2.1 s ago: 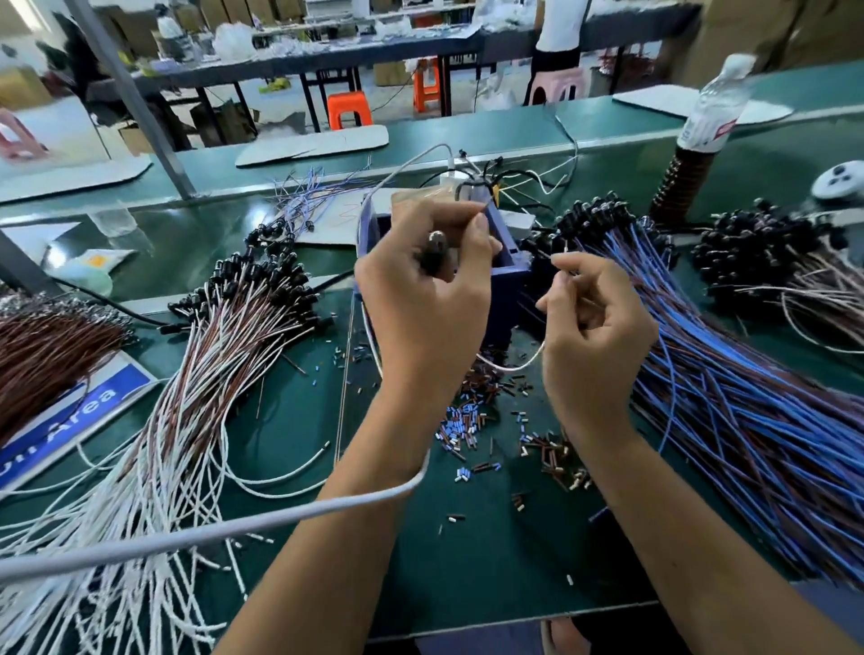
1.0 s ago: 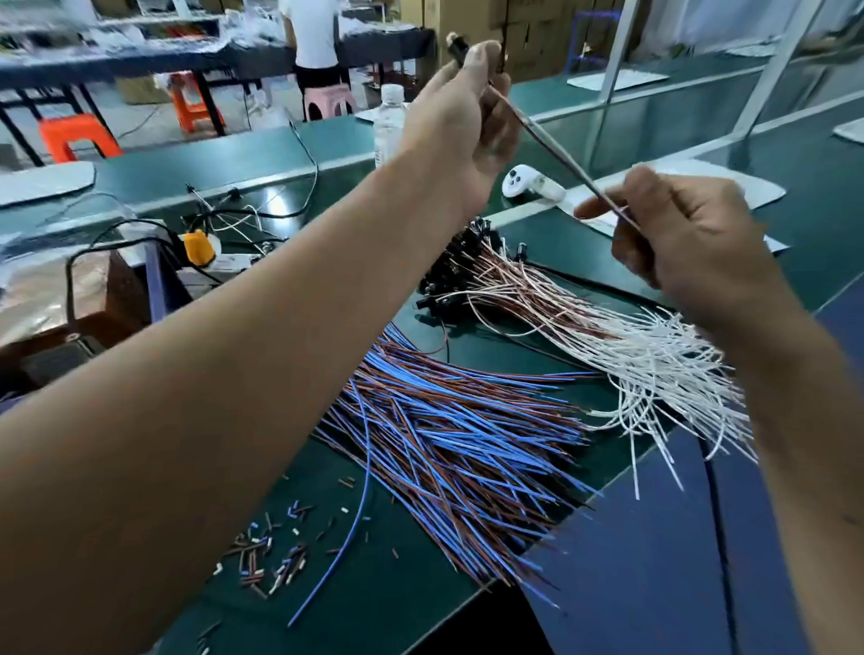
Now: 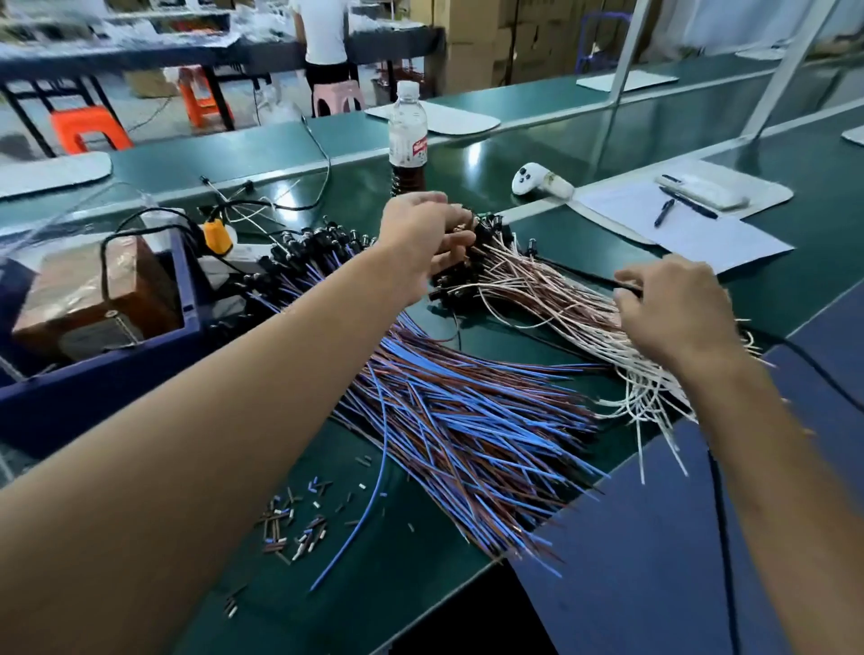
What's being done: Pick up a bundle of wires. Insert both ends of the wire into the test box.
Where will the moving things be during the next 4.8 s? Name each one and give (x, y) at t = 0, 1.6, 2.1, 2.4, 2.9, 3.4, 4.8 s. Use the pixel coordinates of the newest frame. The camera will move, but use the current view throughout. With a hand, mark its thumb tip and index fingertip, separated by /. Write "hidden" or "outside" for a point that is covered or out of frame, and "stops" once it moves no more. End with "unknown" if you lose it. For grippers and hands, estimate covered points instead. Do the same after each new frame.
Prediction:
white and brown wire with black indicator lamp: hidden outside outside outside (151, 404) (139, 453) (139, 441)
left hand: (458, 219)/(454, 207) outside unknown
right hand: (616, 289)/(619, 277) outside unknown

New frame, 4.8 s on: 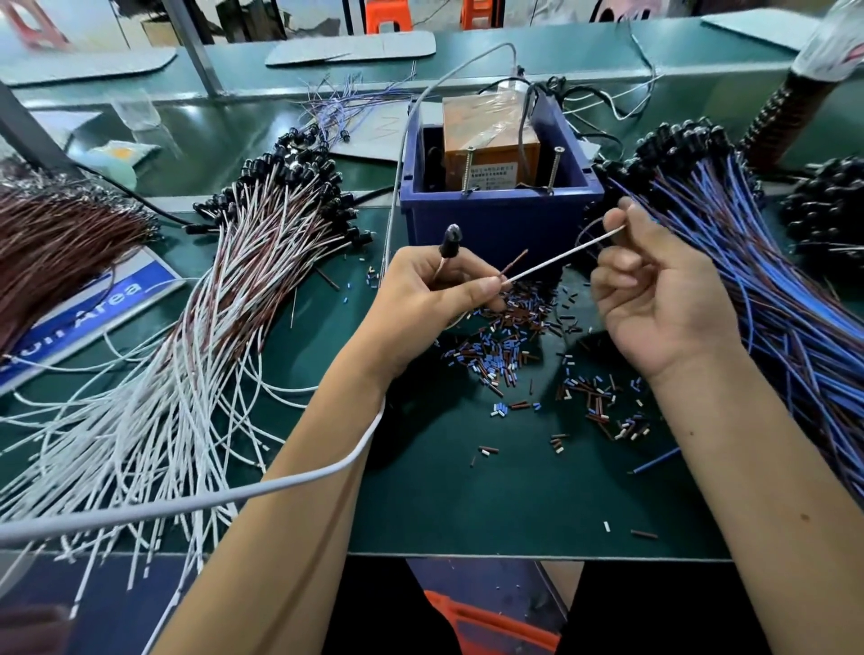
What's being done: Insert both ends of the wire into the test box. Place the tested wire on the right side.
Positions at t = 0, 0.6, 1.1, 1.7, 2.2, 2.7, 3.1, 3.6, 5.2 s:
white and brown wire with black indicator lamp: (520, 275) (476, 270) (490, 262) (502, 297) (502, 261) (477, 203) (491, 202) (488, 199) outside
left hand: (493, 285)/(501, 288) (462, 246)/(486, 249) (478, 253)/(500, 260) (499, 281)/(518, 290) (485, 244)/(503, 245) (431, 211)/(433, 202) (442, 204)/(451, 198) (432, 207)/(444, 218) outside
right hand: (622, 213)/(619, 209) (491, 285)/(491, 307) (505, 270)/(494, 278) (543, 248)/(532, 264) (556, 216)/(542, 227) (578, 186)/(569, 194) (581, 188)/(569, 195) (575, 183)/(565, 193) outside

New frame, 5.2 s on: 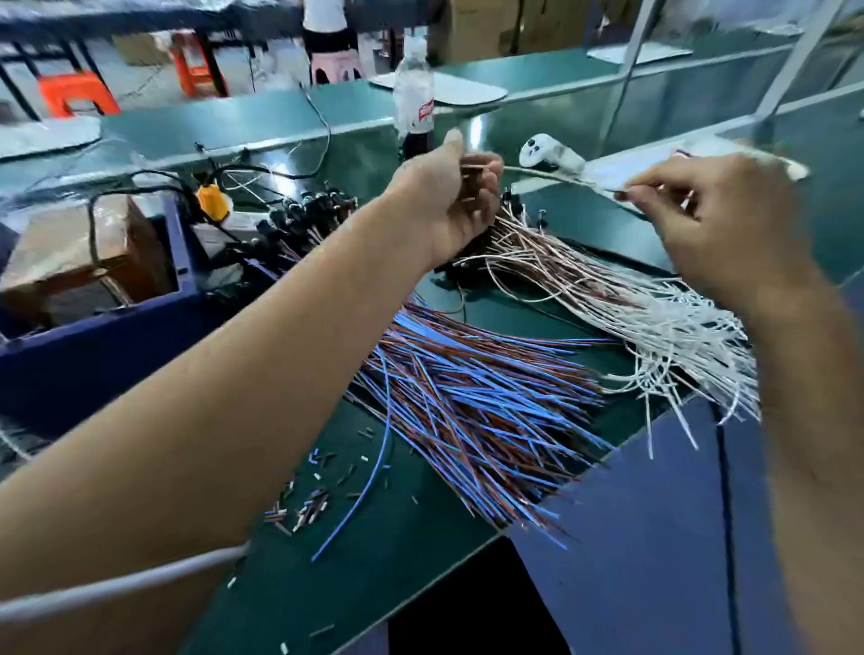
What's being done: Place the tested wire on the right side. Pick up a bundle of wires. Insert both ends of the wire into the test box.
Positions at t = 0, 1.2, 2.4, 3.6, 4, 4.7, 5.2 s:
white and brown wire with black indicator lamp: (553, 176) (587, 245) hidden hidden hidden hidden hidden
white and brown wire with black indicator lamp: hidden hidden outside hidden hidden (130, 405) (144, 415)
left hand: (453, 150)/(487, 170) (510, 193)/(502, 219) outside unknown
right hand: (626, 187)/(622, 187) (654, 287)/(643, 262) outside unknown

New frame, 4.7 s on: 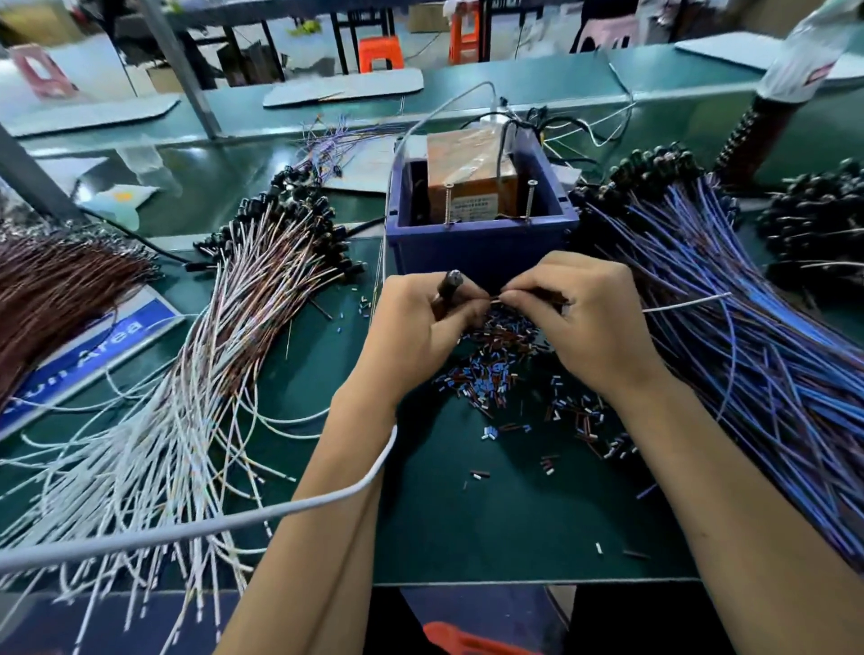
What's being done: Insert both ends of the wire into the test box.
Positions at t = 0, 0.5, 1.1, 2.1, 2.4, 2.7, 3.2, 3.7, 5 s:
white and brown wire with black indicator lamp: (495, 300) (505, 311) (507, 265) (486, 274) (477, 272) (487, 320) (490, 347) (484, 356) (495, 362)
left hand: (477, 307)/(482, 312) (483, 312)/(487, 319) (466, 283)/(471, 291) (437, 257)/(456, 261) (431, 249)/(449, 253) (478, 278)/(490, 287) (492, 298)/(510, 300) (489, 304)/(509, 314) (489, 307)/(505, 313)
right hand: (506, 289)/(508, 291) (513, 294)/(514, 297) (555, 249)/(540, 298) (710, 209)/(626, 251) (653, 208)/(592, 262) (512, 271)/(501, 338) (474, 308)/(489, 361) (504, 283)/(477, 290) (550, 258)/(551, 274)

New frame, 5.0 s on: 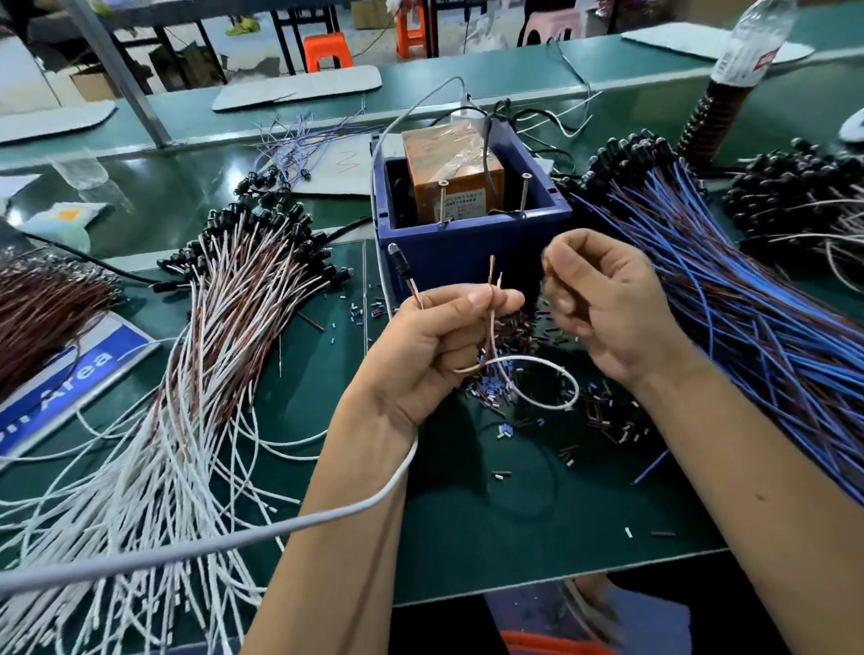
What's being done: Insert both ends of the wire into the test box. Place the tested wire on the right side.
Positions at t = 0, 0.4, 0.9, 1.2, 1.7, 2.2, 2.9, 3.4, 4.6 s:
white and brown wire with black indicator lamp: (506, 358) (506, 337) (480, 294) (464, 286) (462, 271) (466, 269) (473, 266) (698, 215) outside
left hand: (494, 303)/(512, 308) (492, 276)/(517, 277) (444, 245)/(459, 248) (421, 248)/(420, 254) (402, 249)/(403, 239) (421, 247)/(425, 237) (420, 245)/(428, 236) (670, 181)/(686, 149) outside
right hand: (550, 249)/(551, 265) (500, 301)/(492, 297) (529, 252)/(525, 265) (566, 235)/(557, 201) (556, 243)/(543, 211) (554, 243)/(545, 207) (571, 243)/(568, 202) outside outside

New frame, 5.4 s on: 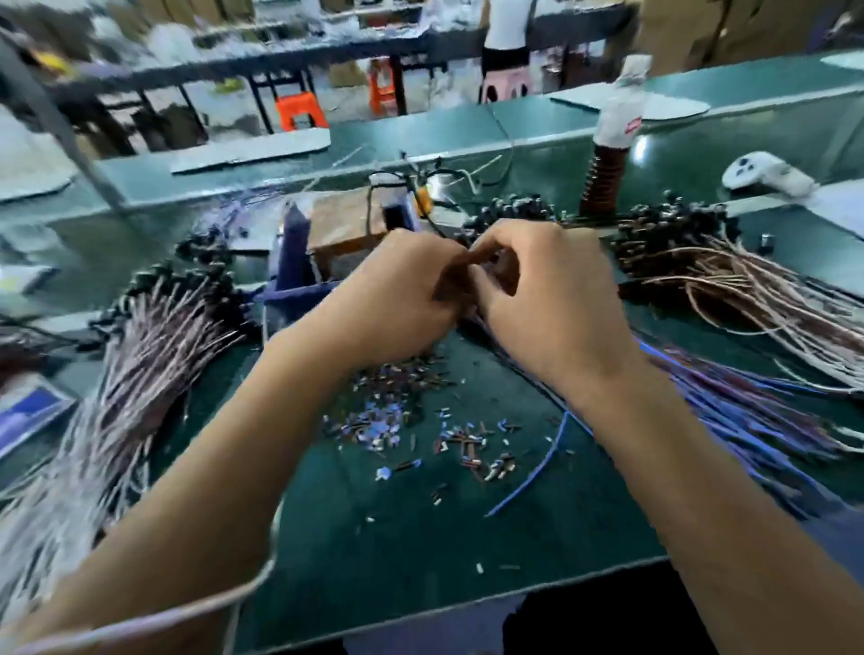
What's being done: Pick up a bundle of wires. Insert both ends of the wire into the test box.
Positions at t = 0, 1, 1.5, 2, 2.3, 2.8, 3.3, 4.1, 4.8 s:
white and brown wire with black indicator lamp: hidden (156, 333) (53, 184) (313, 292) (380, 339) (389, 352) (390, 355) (390, 313) (366, 313)
left hand: (450, 296)/(454, 302) (133, 314)/(147, 324) unknown
right hand: (472, 267)/(469, 253) (179, 355)/(175, 365) (97, 216)/(94, 255) (371, 254)/(373, 259) (388, 333)/(390, 330) (394, 329)/(391, 329) (394, 330)/(392, 339) (384, 326)/(382, 364) (533, 258)/(505, 323)

